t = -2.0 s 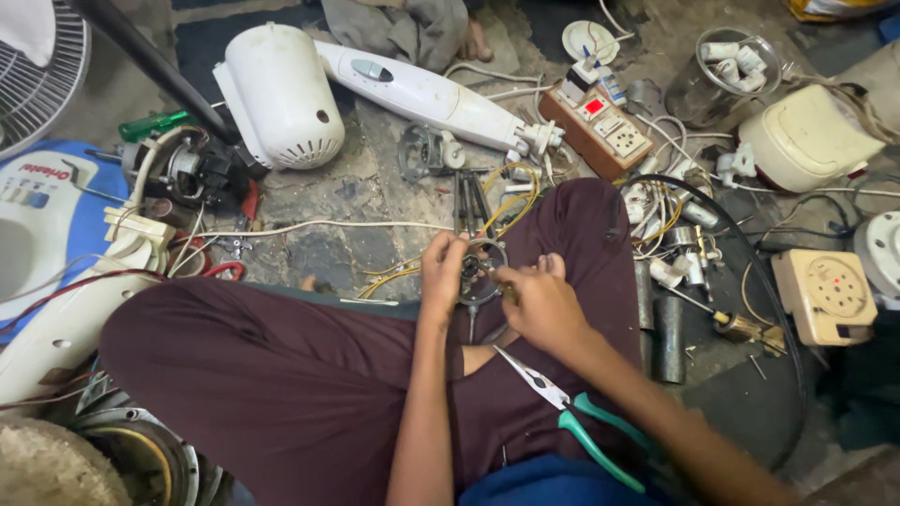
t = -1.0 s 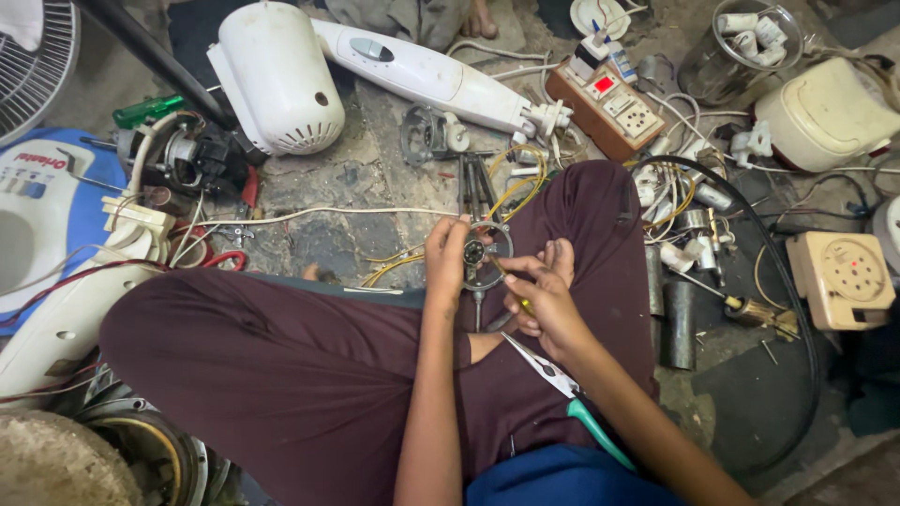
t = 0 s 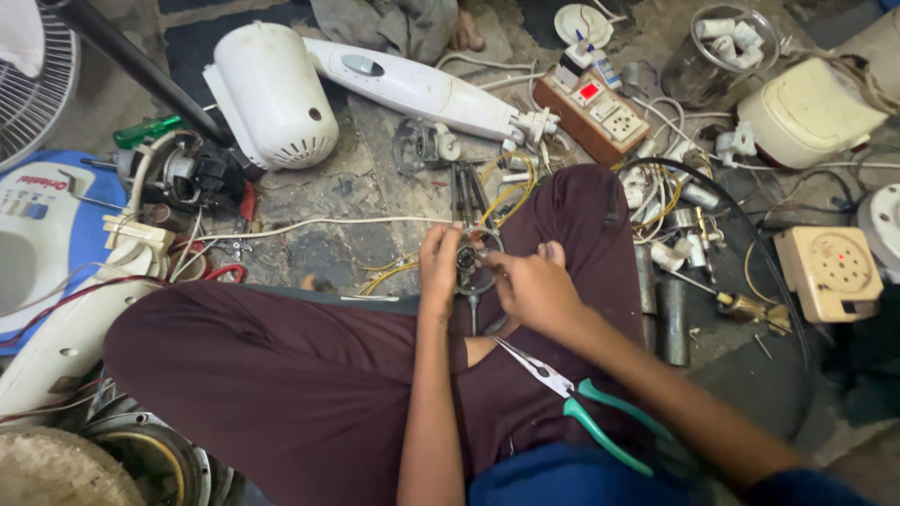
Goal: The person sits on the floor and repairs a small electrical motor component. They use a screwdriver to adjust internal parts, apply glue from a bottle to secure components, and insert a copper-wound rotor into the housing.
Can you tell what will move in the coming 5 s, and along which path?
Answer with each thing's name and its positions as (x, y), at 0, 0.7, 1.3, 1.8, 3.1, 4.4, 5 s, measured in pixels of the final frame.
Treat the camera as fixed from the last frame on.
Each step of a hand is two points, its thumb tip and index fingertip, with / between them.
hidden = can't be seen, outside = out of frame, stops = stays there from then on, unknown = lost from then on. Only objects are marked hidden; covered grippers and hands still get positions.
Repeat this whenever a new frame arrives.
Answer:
round metal motor housing: (474, 260) (471, 243) (393, 232) (274, 257) (281, 275) (321, 277) (309, 275)
yellow screwdriver: (494, 274) hidden hidden (345, 191) stops
left hand: (455, 226)/(465, 239) (436, 213)/(453, 218) (357, 223)/(362, 220) (197, 269)/(244, 239) (215, 282)/(238, 255) (255, 268)/(291, 255) (255, 277)/(272, 244)
right hand: (500, 281)/(489, 265) (632, 129)/(621, 126) (533, 127)/(522, 122) (441, 196)/(435, 188) (380, 313)/(360, 300) (456, 207)/(478, 189) (395, 207)/(387, 202)

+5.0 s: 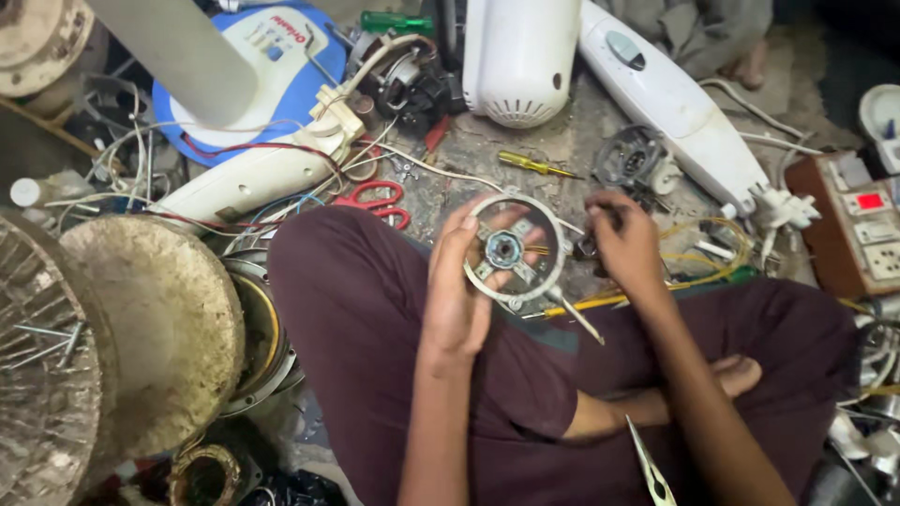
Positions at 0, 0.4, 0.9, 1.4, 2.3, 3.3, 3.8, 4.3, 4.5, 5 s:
round metal motor housing: (512, 247) (488, 230) (504, 249) (525, 259) (658, 288) (601, 248) (544, 238) (522, 234) (601, 344) (631, 429)
yellow screwdriver: (534, 166) (531, 178) (628, 195) (644, 395) (644, 395) (644, 395) (649, 392) (618, 377) (594, 322) (543, 203)
teal-handled needle-nose pliers: (658, 485) (658, 485) (658, 485) (658, 485) (658, 485) (658, 485) outside hidden hidden hidden
left hand: (467, 223)/(492, 197) (433, 195)/(467, 175) (460, 207)/(494, 193) (488, 215)/(517, 205) (619, 258)/(664, 235) (607, 249)/(556, 201) (523, 235)/(499, 195) (468, 229)/(502, 200) (531, 307)/(600, 295) (504, 302)/(575, 289)
right hand: (599, 212)/(593, 202) (537, 183)/(537, 171) (622, 201)/(640, 156) (651, 347)/(640, 334) (669, 360)/(630, 378) outside (693, 432)/(708, 419) (641, 407)/(659, 393) (627, 356)/(632, 345) (555, 225)/(557, 217)

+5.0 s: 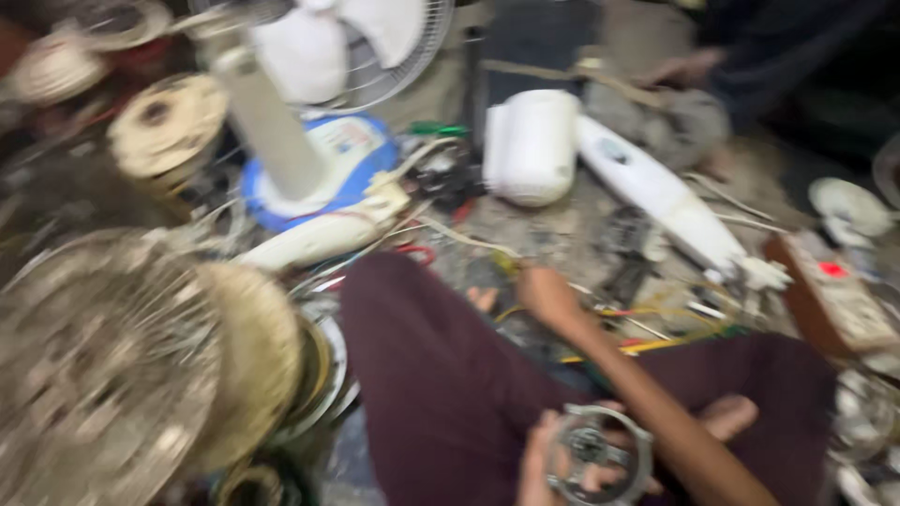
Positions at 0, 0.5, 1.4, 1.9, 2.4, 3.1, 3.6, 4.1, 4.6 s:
round metal motor housing: (596, 454) (564, 417) (602, 351) (619, 323) (626, 342) (638, 341) stops
yellow screwdriver: (508, 267) (479, 257) (462, 282) stops
teal-handled needle-nose pliers: hidden (567, 313) (535, 305) stops
glue bottle with blue nozzle: (817, 239) (817, 239) (827, 246) (800, 334) (718, 389) (692, 359) (691, 352) (700, 355) (695, 360)
left hand: (478, 347)/(538, 333) (487, 292)/(543, 277) (484, 260)/(529, 245) (578, 303)/(627, 301) (591, 314)/(634, 320) (605, 313)/(641, 318) stops
right hand: (518, 284)/(520, 277) (493, 280)/(485, 252) (816, 242)/(837, 243) (801, 354)/(818, 325) (715, 411)/(723, 363) (692, 377)/(693, 334) (692, 365)/(692, 329) (702, 370)/(703, 334) (695, 375)/(695, 340)

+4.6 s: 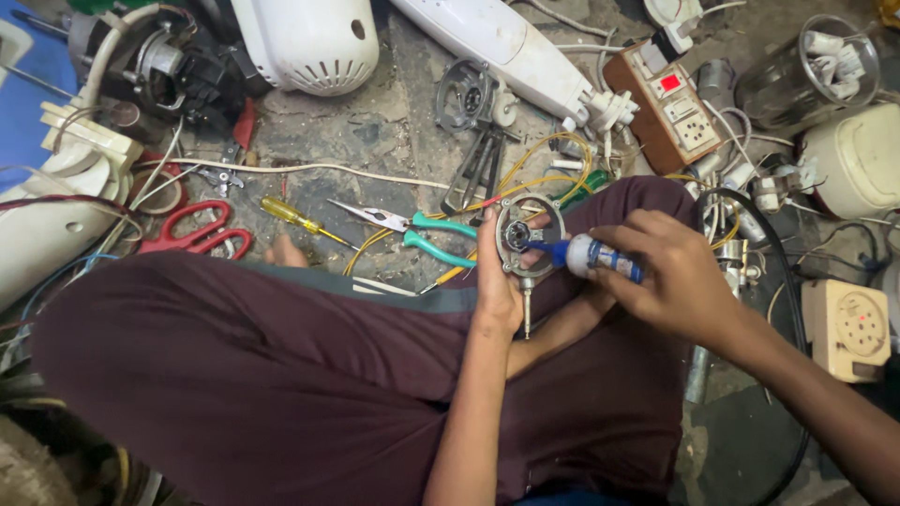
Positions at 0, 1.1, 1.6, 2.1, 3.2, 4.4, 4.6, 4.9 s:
round metal motor housing: (527, 236) (527, 237) (528, 238) (526, 239) (500, 242) (544, 241) (543, 252) (536, 265)
glue bottle with blue nozzle: (598, 259) (595, 250) (592, 246) (589, 261) (828, 344) (738, 411) stops
left hand: (485, 212)/(534, 209) (482, 214)/(527, 207) (485, 215)/(529, 208) (486, 214)/(523, 215) (457, 222)/(499, 206) (500, 209)/(549, 211) (505, 222)/(542, 217) (499, 221)/(542, 223)
right hand: (600, 277)/(596, 236) (600, 268)/(596, 229) (595, 264)/(593, 224) (589, 278)/(587, 239) (807, 355)/(857, 349) (673, 323)/(681, 291) (566, 306)/(562, 254) (544, 307)/(536, 259)

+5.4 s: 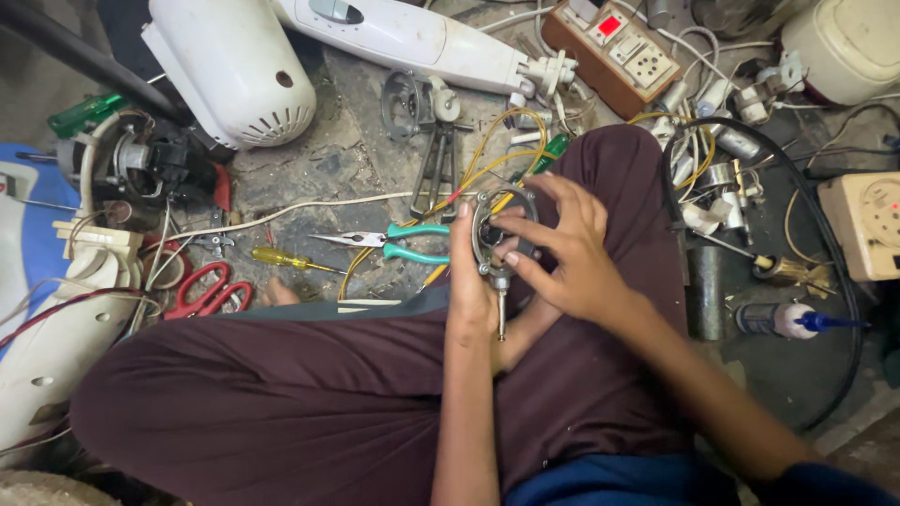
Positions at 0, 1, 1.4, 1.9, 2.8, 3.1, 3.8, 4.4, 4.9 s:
round metal motor housing: (503, 235) (507, 232) (526, 251) (584, 285) hidden hidden (621, 272) (547, 289) (551, 290)
copper rotor with steel shaft: (796, 273) (796, 273) (796, 273) (796, 273) outside outside (586, 187) (491, 277) (496, 282)
left hand: (458, 206)/(492, 191) (488, 221)/(490, 184) (491, 214)/(529, 219) (594, 221)/(566, 211) outside outside (605, 210)/(637, 133) (477, 258)/(497, 253) (477, 262)/(503, 247)
right hand: (508, 260)/(498, 223) (592, 205)/(520, 234) (717, 223)/(642, 219) (818, 252)/(789, 236) outside outside (711, 205)/(705, 156) (579, 292)/(561, 261) (563, 323)/(546, 295)

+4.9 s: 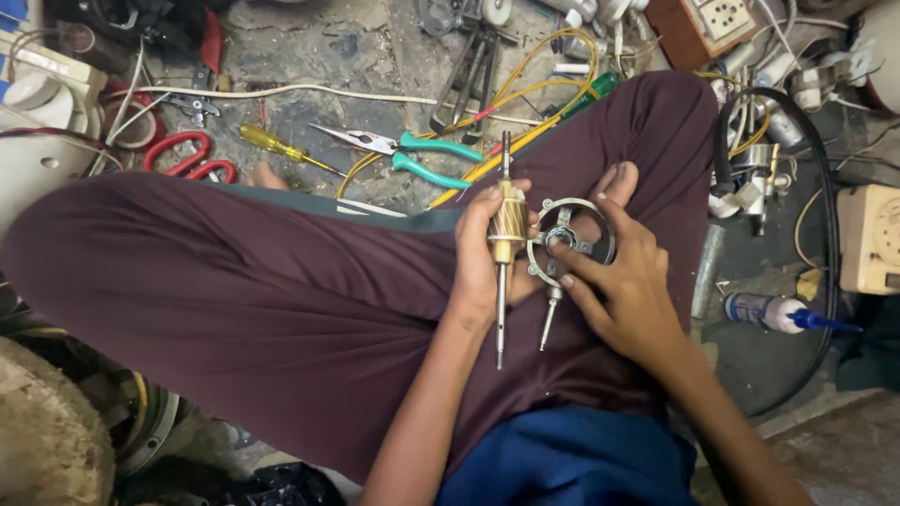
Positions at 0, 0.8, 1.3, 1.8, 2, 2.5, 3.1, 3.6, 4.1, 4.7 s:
copper rotor with steel shaft: (506, 221) (523, 220) (538, 235) (540, 236) (537, 235) (529, 218) (527, 208) (532, 213) (508, 211) (526, 220)
left hand: (492, 193)/(523, 183) (526, 204)/(516, 166) (514, 205)/(524, 164) (525, 203)/(532, 158) (516, 201)/(529, 158) (503, 192)/(517, 156) (499, 190)/(525, 173) (500, 195)/(527, 175) (487, 197)/(492, 174) (535, 220)/(512, 174)
right hand: (568, 282)/(557, 248) (607, 259)/(595, 238) (591, 231)/(567, 175) (663, 160)/(587, 145) (670, 118)/(570, 146) (596, 200)/(563, 165) (538, 336)/(539, 283) (552, 261)/(530, 266) (548, 327)/(527, 286) (519, 261)/(529, 214)

